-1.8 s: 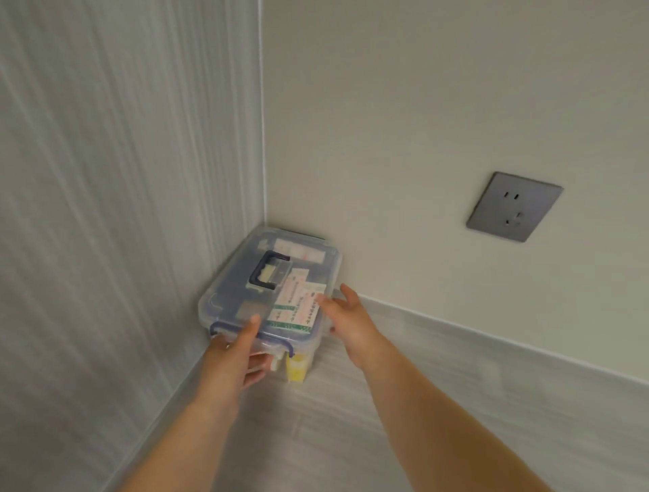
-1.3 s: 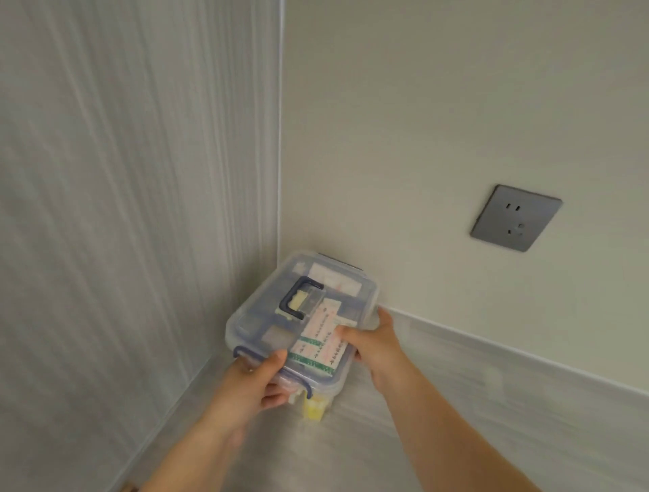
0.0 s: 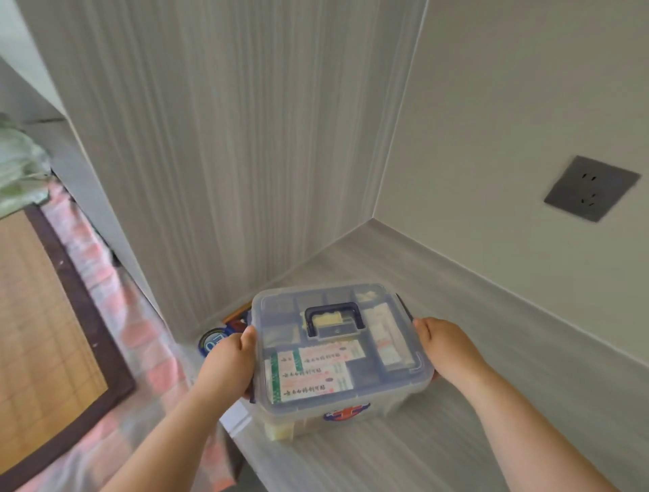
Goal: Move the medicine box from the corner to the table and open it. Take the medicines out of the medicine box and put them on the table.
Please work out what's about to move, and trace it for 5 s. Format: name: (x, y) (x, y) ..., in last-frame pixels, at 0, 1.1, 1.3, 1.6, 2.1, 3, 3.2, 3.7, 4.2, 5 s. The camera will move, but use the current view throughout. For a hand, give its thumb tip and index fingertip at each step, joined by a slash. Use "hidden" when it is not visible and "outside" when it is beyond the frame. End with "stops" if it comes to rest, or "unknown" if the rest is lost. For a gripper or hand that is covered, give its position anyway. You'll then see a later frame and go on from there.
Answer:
clear plastic medicine box: (340, 365) (331, 351) stops
clear lid with blue handle: (339, 343) (337, 341) (338, 343) (338, 340) (391, 253) (378, 278) stops
blue compartment tray with bandages: (339, 351) (335, 346) (335, 346) (335, 346) (335, 346) (335, 346) (335, 346) (329, 338) (330, 333) (505, 285)
left hand: (247, 323)/(260, 357) (278, 328)/(264, 292) (268, 326)/(258, 290) (225, 299)/(237, 277) (282, 288)/(288, 279) (259, 299)/(273, 289) (260, 297)/(270, 291) (292, 337)/(290, 329) (286, 338)/(287, 334) (451, 277)/(465, 232)
right hand: (417, 313)/(412, 342) (334, 307)/(333, 299) (333, 304)/(332, 294) (340, 302)/(335, 296) (409, 225)/(403, 221) (390, 271)/(380, 266) (394, 271)/(391, 252) (346, 319)/(335, 305) (345, 314)/(338, 304) (528, 279)/(517, 271)

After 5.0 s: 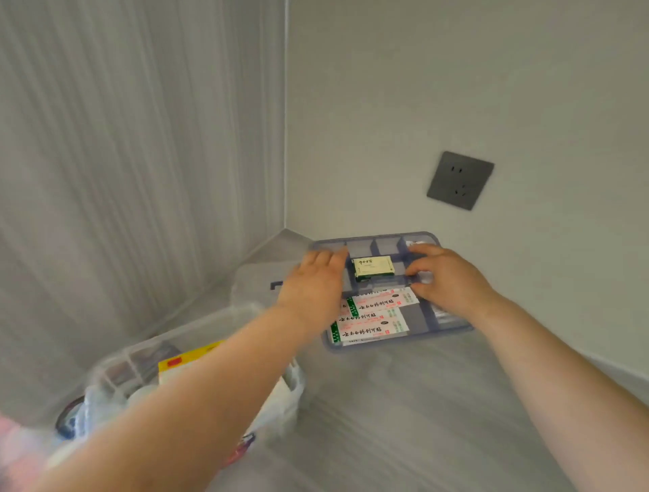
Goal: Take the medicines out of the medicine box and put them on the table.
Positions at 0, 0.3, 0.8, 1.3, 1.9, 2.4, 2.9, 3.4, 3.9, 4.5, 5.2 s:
blue compartment tray with bandages: (387, 289) (405, 343) (390, 361) (390, 354) stops
yellow medicine carton: (191, 359) (191, 359) (191, 359) (191, 359) (191, 359) (218, 372) (220, 352) (261, 316) (366, 451) (355, 471) (355, 471)
left hand: (334, 291)/(342, 241) (367, 347)/(369, 304) (355, 359)/(356, 324) (377, 355)/(377, 323) (157, 420)/(176, 436) (149, 445)/(147, 472) (147, 445)/(149, 468) (148, 446)/(150, 472) (153, 450)/(151, 475) (147, 457)/(149, 478) (149, 454)/(148, 474)
right hand: (408, 280)/(400, 272) (425, 330)/(417, 325) (406, 346)/(399, 341) (411, 344)/(403, 322) (226, 363)/(213, 340) (202, 385)/(206, 356) (203, 355)/(206, 344) (252, 303)/(260, 301) (354, 432)/(349, 426) (336, 406)/(350, 372) (225, 405)/(220, 355)

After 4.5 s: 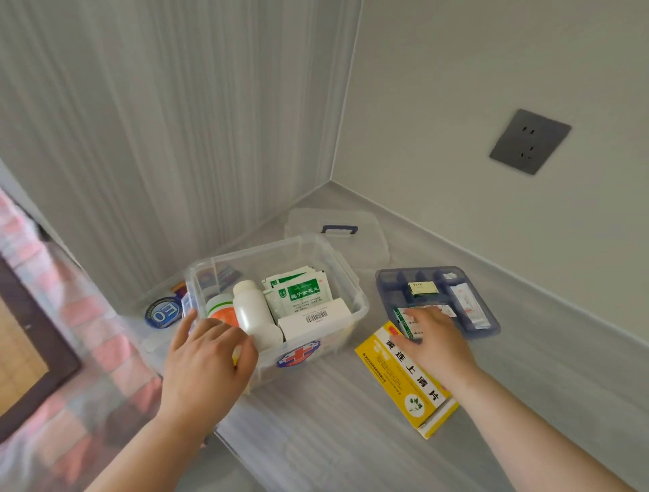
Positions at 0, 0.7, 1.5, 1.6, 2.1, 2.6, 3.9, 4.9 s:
bunch of white and green sachets: (298, 292) (284, 294) (294, 295) (294, 288) (379, 364) (351, 413) stops
blue and green medicine carton: hidden hidden (282, 305) (282, 305) (282, 305) (282, 305) (292, 312) (376, 270)
left hand: (248, 336)/(241, 357) (247, 335)/(242, 353) (245, 332)/(241, 352) (247, 333)/(242, 352) (247, 337)/(241, 354) (248, 338)/(242, 353) (274, 306)/(282, 297) (266, 311)/(275, 295)
right hand: (389, 331)/(401, 307) (289, 319)/(280, 280) (293, 305)/(291, 293) (291, 295)/(291, 282) (366, 366)/(369, 357) (344, 390)/(346, 359) (284, 316)/(283, 291) (382, 263)/(375, 245)

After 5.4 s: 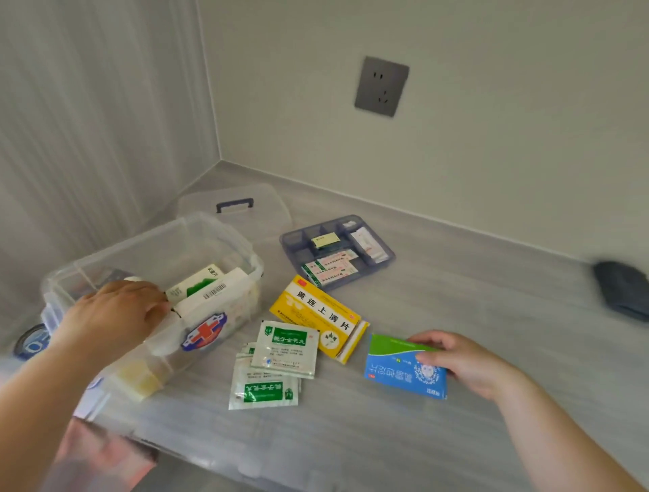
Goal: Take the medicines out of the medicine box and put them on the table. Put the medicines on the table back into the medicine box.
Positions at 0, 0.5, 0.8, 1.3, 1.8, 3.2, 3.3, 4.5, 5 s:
yellow medicine carton: (318, 319) (318, 319) (319, 320) (332, 318) (273, 242) (211, 292) stops
bunch of white and green sachets: (275, 364) (275, 364) (275, 364) (275, 364) (275, 364) (275, 364) (275, 364) (267, 384) (198, 226)
left hand: (166, 300)/(166, 293) (164, 304)/(160, 301) (167, 300)/(163, 294) (151, 292)/(159, 284) (132, 296)/(143, 305) (136, 292)/(146, 293) (137, 292)/(148, 288) (139, 293)/(146, 289) (138, 288)/(150, 289)
right hand: (414, 361)/(401, 344) (398, 351)/(403, 324) (337, 323)/(348, 296) (339, 310)/(335, 298) (273, 225)/(261, 218) (272, 273)/(268, 267) (281, 328)/(281, 307) (260, 383)/(261, 369) (199, 233)/(194, 221)

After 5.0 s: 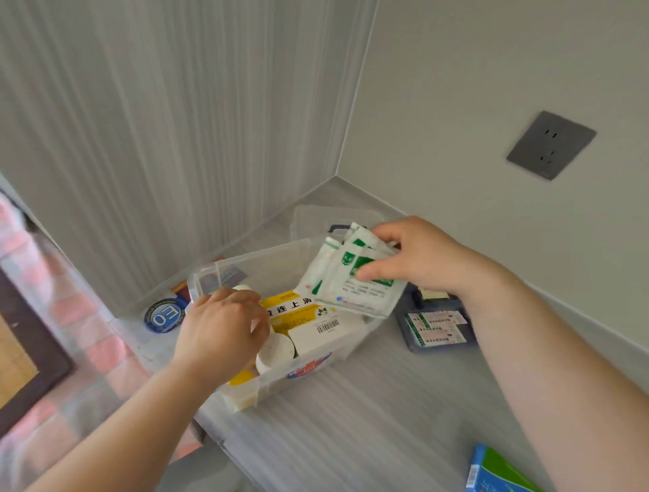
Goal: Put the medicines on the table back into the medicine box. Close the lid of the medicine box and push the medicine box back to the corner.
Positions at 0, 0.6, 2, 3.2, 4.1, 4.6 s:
blue compartment tray with bandages: (441, 317) (441, 317) (441, 317) (509, 289) (295, 301) (289, 304)
bunch of white and green sachets: (355, 273) (295, 298) (299, 301) (299, 301) hidden hidden
left hand: (270, 306)/(274, 307) (268, 342)/(266, 338) (422, 340)/(434, 332) (450, 286)/(438, 257) (220, 326)/(200, 296) (215, 324)/(188, 293)
right hand: (352, 279)/(354, 269) (284, 307)/(281, 284) (465, 302)/(461, 294) (565, 284)/(551, 279) (360, 271)/(352, 262) (353, 274)/(343, 259)

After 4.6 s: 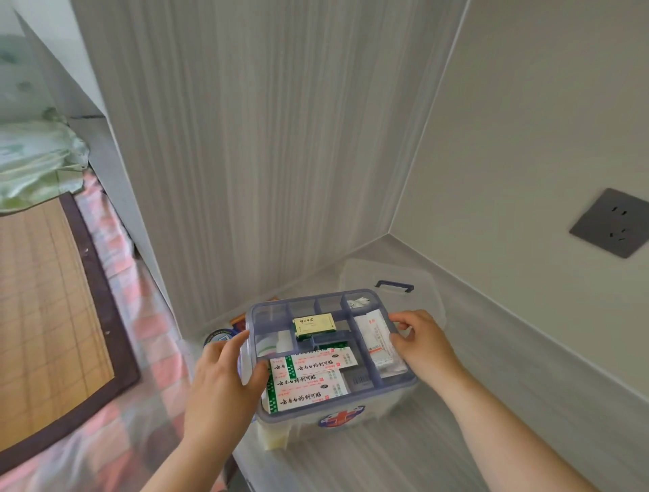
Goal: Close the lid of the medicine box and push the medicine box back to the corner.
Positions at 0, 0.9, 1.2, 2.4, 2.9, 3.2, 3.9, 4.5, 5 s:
clear plastic medicine box: (331, 377) (331, 377) (331, 377) (331, 377) (331, 377) (331, 377) (331, 377) (329, 361) (333, 336)
clear lid with blue handle: (393, 292) (392, 292) (411, 298) (324, 345) (329, 344) (328, 347) (329, 346) (329, 340) (335, 319)
blue compartment tray with bandages: (329, 351) (330, 351) (330, 351) (330, 351) (330, 351) (330, 351) (330, 351) (329, 349) (333, 328)
left hand: (262, 357)/(245, 326) (281, 308)/(283, 277) (277, 311)/(282, 281) (232, 372)/(225, 355) (272, 366)/(244, 325) (270, 369)/(250, 329) (299, 338)/(278, 293) (310, 378)/(320, 380) (337, 362)/(340, 359)
right hand: (394, 330)/(385, 315) (399, 288)/(386, 275) (420, 289)/(405, 284) (313, 330)/(305, 318) (300, 336)/(304, 318) (297, 313)/(300, 278) (366, 297)/(394, 272) (402, 323)/(401, 310) (402, 298)/(395, 286)

